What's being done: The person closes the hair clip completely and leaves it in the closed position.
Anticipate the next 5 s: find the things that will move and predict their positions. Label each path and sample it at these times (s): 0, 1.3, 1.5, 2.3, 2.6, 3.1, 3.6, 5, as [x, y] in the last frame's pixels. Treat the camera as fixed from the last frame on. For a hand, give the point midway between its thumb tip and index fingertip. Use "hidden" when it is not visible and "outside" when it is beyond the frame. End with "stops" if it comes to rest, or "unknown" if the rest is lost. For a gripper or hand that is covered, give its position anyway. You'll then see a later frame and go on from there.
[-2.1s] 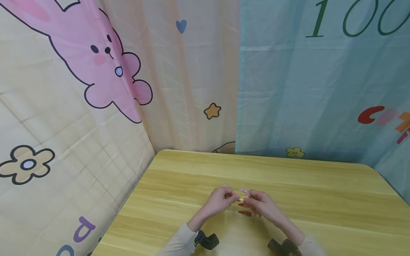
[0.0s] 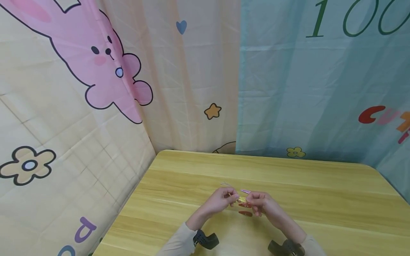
yellow snap hair clip: [242, 200] [242, 199] [242, 199] [241, 201] [241, 201] [241, 200] [245, 189] [248, 186]
left hand: [237, 200] [238, 200] [237, 200] [237, 202] [236, 202] [235, 203] [232, 207] [232, 212]
right hand: [246, 203] [245, 204] [245, 205] [245, 205] [245, 202] [245, 200] [249, 190] [253, 189]

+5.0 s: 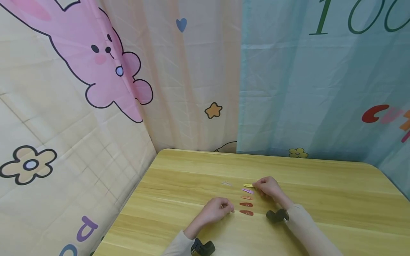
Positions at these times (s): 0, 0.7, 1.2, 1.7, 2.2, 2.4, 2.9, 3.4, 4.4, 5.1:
white snap hair clip: [227, 183] [227, 183] [227, 183] [227, 183] [227, 183] [227, 183] [226, 184] [227, 186] [231, 186] [237, 196]
left hand: [232, 212] [231, 208] [228, 197] [221, 185] [222, 185] [222, 186] [222, 188] [222, 188] [225, 189] [230, 200]
right hand: [254, 189] [254, 188] [254, 189] [252, 196] [254, 201] [254, 202] [252, 203] [252, 204] [249, 203] [245, 202]

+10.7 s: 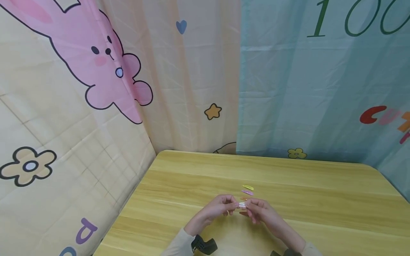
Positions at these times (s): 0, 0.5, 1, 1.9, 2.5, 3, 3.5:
white snap hair clip: [242, 205] [241, 204] [241, 206] [239, 198] [248, 183] stops
left hand: [236, 208] [236, 208] [236, 209] [231, 211] [228, 215] stops
right hand: [244, 209] [243, 208] [243, 209] [245, 201] [252, 185] stops

